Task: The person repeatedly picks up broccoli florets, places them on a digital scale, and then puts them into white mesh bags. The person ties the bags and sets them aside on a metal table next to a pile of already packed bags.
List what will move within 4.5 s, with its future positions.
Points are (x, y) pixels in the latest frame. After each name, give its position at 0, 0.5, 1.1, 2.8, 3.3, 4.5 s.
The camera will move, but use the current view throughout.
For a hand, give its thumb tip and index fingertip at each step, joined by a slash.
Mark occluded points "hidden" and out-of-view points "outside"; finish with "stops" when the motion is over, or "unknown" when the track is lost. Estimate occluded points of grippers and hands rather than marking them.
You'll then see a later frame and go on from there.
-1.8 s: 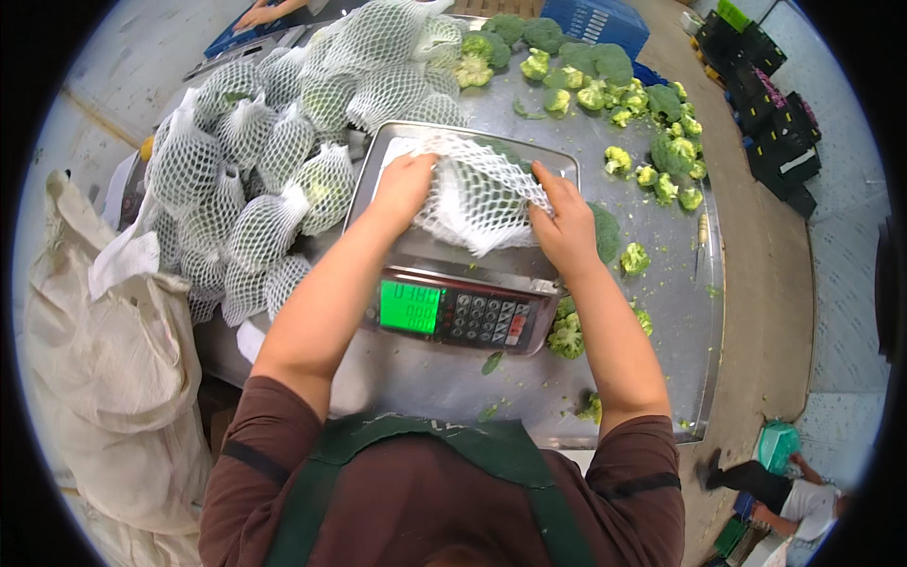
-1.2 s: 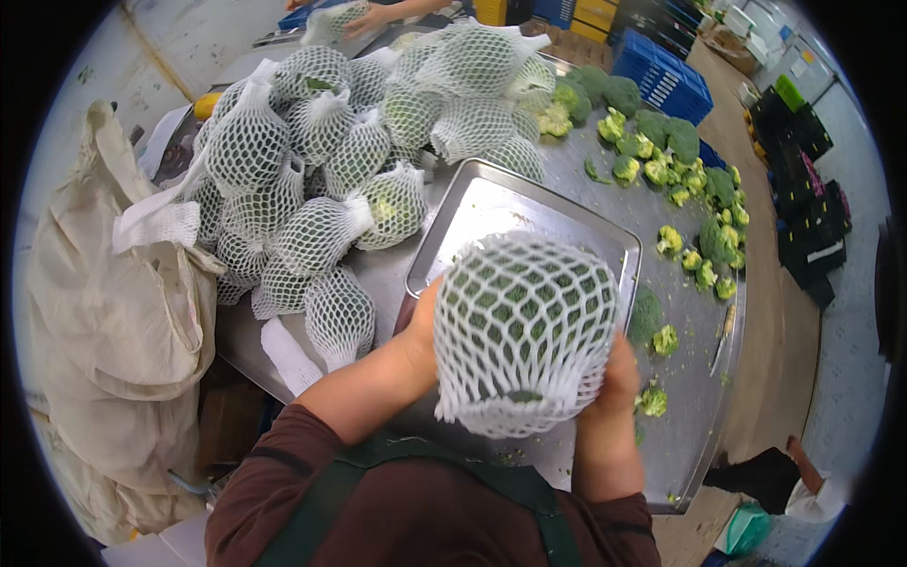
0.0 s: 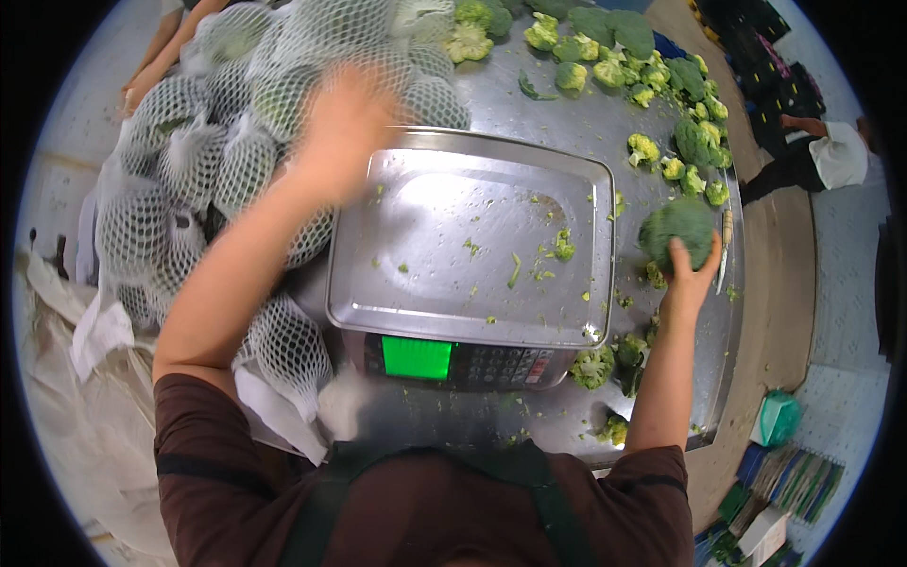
broccoli head: (677, 234) (709, 273) (513, 262) (513, 262) (465, 273) hidden
white foam mesh sleeve: (278, 412) (278, 412) (281, 419) (502, 265) (450, 301) hidden
left hand: (388, 123)/(386, 85) (569, 485)/(595, 457) (251, 386)/(242, 385) (433, 189)/(470, 188) (335, 209)/(391, 195) (381, 318)/(390, 271)
right hand: (673, 241)/(710, 229) (704, 319)/(764, 256) (574, 318)/(610, 254) (602, 274)/(591, 245) (554, 302)/(523, 256) (651, 427)/(670, 418)

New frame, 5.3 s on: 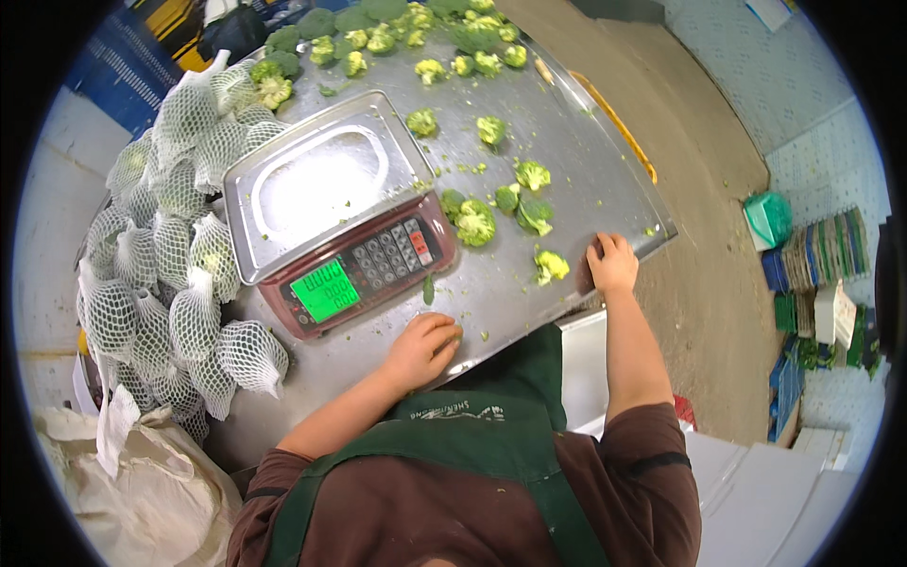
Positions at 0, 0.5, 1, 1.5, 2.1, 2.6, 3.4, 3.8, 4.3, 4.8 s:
left hand: (455, 345)/(458, 332) (458, 361)/(457, 329) (454, 365)/(459, 333) (441, 359)/(455, 333) (445, 361)/(440, 326) (436, 345)/(433, 309) (428, 336)/(422, 319) (429, 334)/(426, 321) (415, 360)/(412, 339) (421, 366)/(417, 335)
right hand: (593, 250)/(602, 235) (577, 264)/(575, 237) (575, 266)/(573, 237) (574, 274)/(572, 244) (570, 274)/(569, 244) (563, 255)/(563, 228) (561, 263)/(564, 232) (564, 267)/(567, 235) (577, 278)/(575, 244) (287, 61)/(274, 40)

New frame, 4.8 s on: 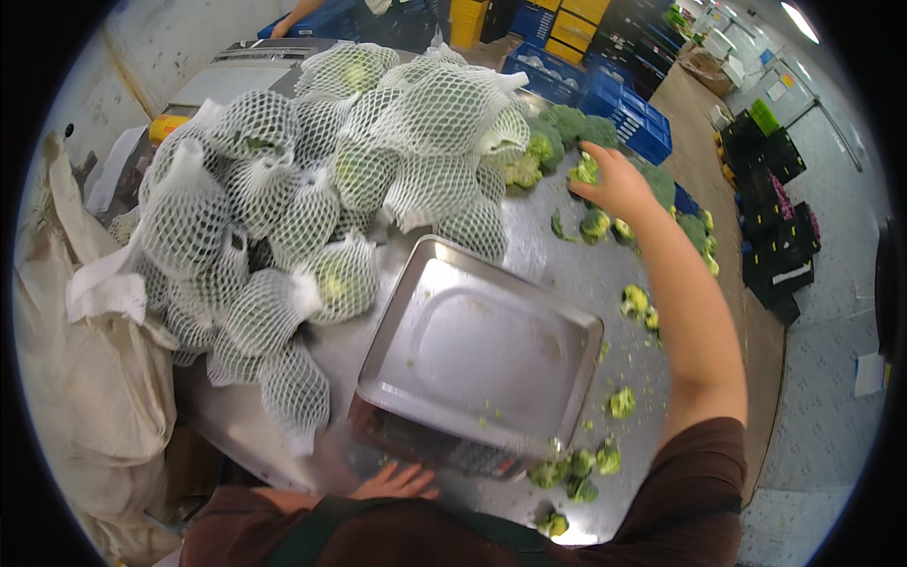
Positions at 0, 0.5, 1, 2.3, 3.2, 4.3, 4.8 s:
broccoli head with pale cut stem: (524, 163) (554, 219) hidden (607, 353) stops
broccoli head: (546, 143) (546, 143) (541, 156) (632, 360) stops
large broccoli head: (658, 186) (658, 186) (658, 186) (663, 187) (628, 300) stops
broccoli head: (564, 123) (564, 123) (564, 123) (564, 123) (564, 123) (579, 139) (597, 251)
left hand: (414, 507)/(433, 490) (391, 485)/(407, 461) (368, 477)/(384, 453) (357, 453)/(368, 429) (361, 445)/(372, 422) (362, 476)/(373, 455) (380, 488)/(391, 469)
right hand: (578, 187)/(587, 145) (560, 210)/(557, 185) (545, 167)/(543, 124) (648, 202)/(655, 178) (685, 281)/(684, 301) (567, 174)/(569, 151) (616, 252)/(628, 238)

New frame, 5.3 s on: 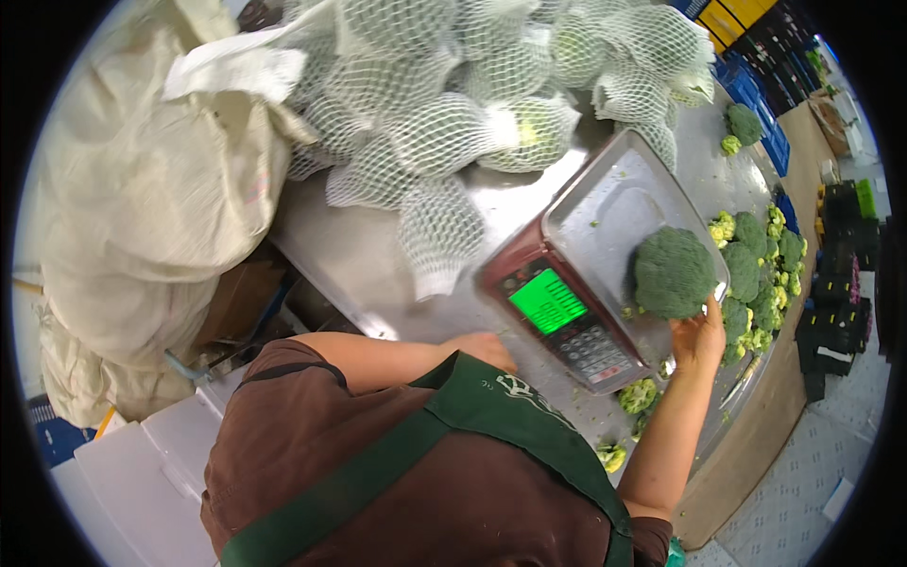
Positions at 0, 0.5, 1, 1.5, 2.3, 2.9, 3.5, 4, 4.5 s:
white foam mesh sleeve: (235, 72) (236, 71) (541, 371) (609, 392) (627, 420) (696, 282) (663, 76) outside hidden
white foam mesh sleeve: (291, 31) (362, 149) (447, 288) (478, 366) (478, 366) (478, 366) (478, 366) (478, 366) hidden
large broccoli head: (741, 269) (741, 269) (741, 269) (741, 269) (741, 269) (741, 269) (741, 269) (733, 269) (731, 289)
broccoli head: (673, 272) (685, 289) (685, 289) (685, 289) (685, 289) (685, 289) (661, 76) outside hidden
left hand: (500, 388)/(515, 380) (268, 72)/(265, 5) (489, 389)/(517, 361) (634, 381)/(656, 344) (607, 422)/(610, 410) (674, 228)/(677, 238) (610, 13)/(626, 33) outside (544, 149)/(540, 118)
right hand: (718, 299)/(705, 289) (719, 380)/(724, 365) (583, 407)/(653, 364) (632, 391)/(663, 371) (683, 394)/(689, 373) (722, 338)/(729, 312) (714, 268)/(713, 258) (723, 282)/(754, 274) (733, 319)/(762, 299)

